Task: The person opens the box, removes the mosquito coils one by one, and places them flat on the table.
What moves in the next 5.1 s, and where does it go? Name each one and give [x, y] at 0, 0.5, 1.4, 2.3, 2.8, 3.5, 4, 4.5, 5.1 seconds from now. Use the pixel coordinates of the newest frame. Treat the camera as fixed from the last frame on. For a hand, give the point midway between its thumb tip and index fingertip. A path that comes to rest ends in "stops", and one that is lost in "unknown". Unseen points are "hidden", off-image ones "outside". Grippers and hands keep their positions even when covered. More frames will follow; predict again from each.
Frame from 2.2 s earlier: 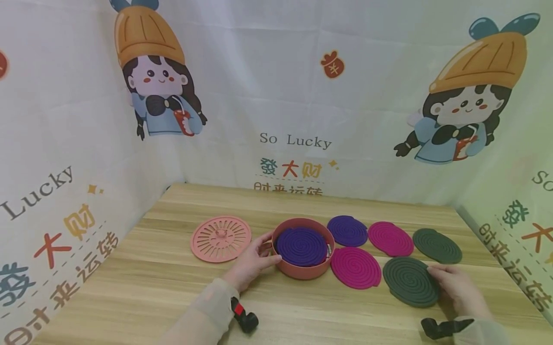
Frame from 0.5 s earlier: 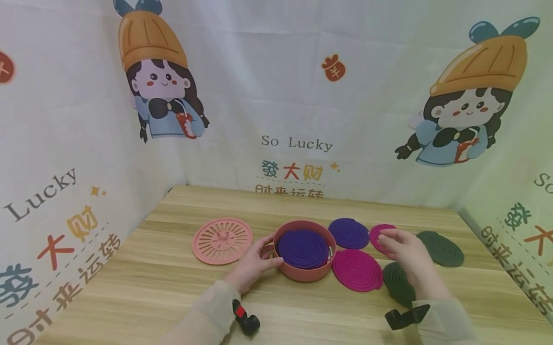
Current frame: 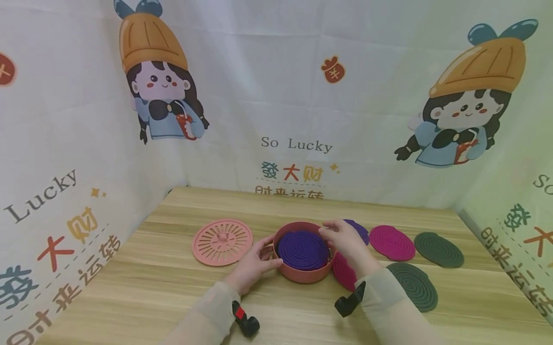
right hand: [313, 223] [303, 225] [300, 225] [304, 223] [304, 226] stops

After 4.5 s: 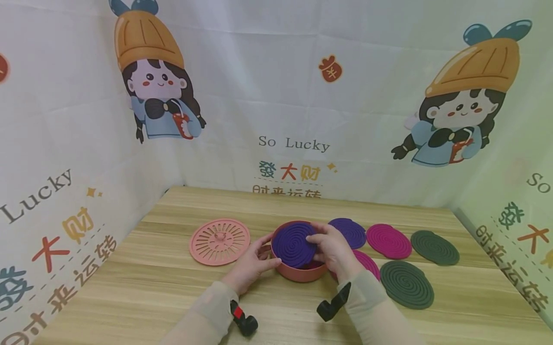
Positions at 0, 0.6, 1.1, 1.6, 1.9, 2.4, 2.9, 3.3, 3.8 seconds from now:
purple mosquito coil: [296, 244] [297, 245] [300, 245] [304, 242] [308, 238] [325, 236] [350, 239] [368, 243] [398, 249]
right hand: [300, 226] [302, 228] [306, 229] [311, 227] [317, 224] [332, 224] [353, 229] [371, 234] [400, 242]

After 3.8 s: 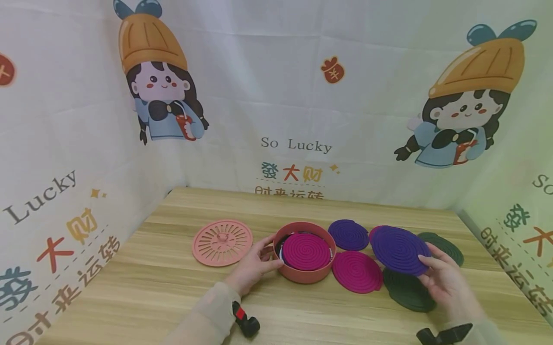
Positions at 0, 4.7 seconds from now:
purple mosquito coil: [402, 251] [465, 291]

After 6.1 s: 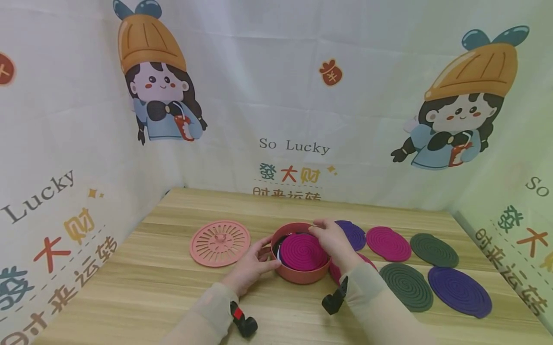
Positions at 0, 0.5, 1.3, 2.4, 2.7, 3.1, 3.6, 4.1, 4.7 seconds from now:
right hand: [304, 222] [297, 227] [296, 227] [295, 226] [292, 227] stops

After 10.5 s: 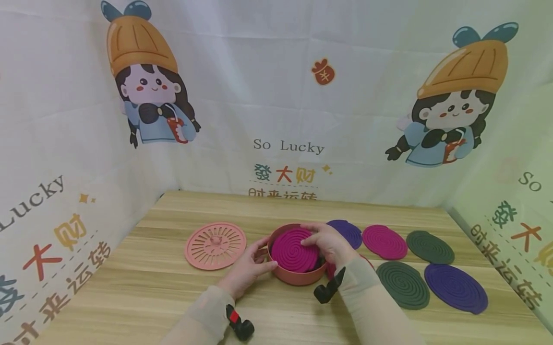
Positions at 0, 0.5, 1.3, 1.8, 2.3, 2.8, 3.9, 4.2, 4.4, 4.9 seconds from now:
magenta mosquito coil: [296, 250] [295, 249] [301, 236] [318, 236] [346, 251] [360, 280] [383, 326] [385, 328] stops
right hand: [292, 229] [294, 228] [304, 219] [319, 220] [343, 233] [355, 257] [368, 297] stops

